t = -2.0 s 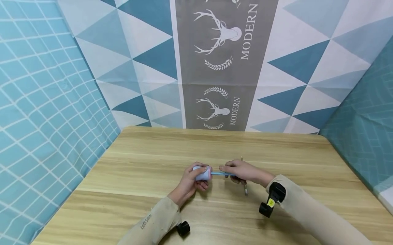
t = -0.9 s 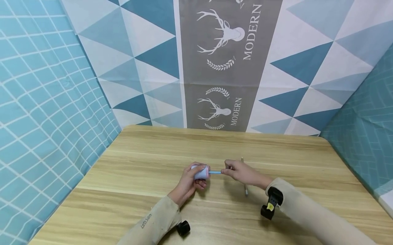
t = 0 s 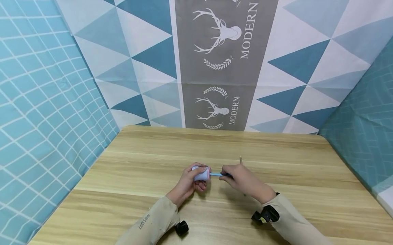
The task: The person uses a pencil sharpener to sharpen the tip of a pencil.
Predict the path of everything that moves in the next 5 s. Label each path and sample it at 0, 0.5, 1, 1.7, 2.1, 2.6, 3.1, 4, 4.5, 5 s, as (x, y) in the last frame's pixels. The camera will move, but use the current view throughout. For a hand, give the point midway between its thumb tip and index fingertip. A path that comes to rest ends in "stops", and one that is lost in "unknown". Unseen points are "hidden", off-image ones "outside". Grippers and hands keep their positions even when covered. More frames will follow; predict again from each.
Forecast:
light blue pencil: (225, 176) (226, 178) (229, 179) (247, 166) (267, 155) (268, 165) (267, 169) stops
gold pencil: (243, 176) (243, 176) (243, 176) (243, 176) (243, 176) (243, 176) (243, 176) (243, 176) (243, 176) (247, 169)
right hand: (218, 180) (221, 182) (228, 183) (243, 166) (263, 154) (265, 165) (264, 169) (243, 174) (241, 181) (244, 172)

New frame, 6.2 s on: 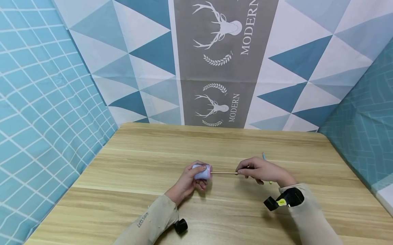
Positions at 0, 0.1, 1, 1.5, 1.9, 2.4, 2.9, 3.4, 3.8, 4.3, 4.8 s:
right hand: (235, 175) (232, 176) (224, 175) (220, 174) (223, 176) (223, 172) (223, 173) (221, 176) (221, 177) (226, 172) (219, 176)

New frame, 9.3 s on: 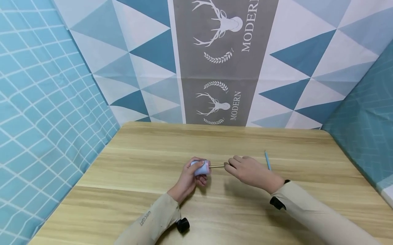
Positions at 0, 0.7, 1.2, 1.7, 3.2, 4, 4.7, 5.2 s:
gold pencil: (227, 166) (227, 169) (230, 175) (228, 168) (228, 171) (226, 172) (229, 173) (227, 169)
right hand: (226, 167) (222, 172) (226, 176) (225, 169) (228, 175) (221, 175) (228, 175) (224, 171)

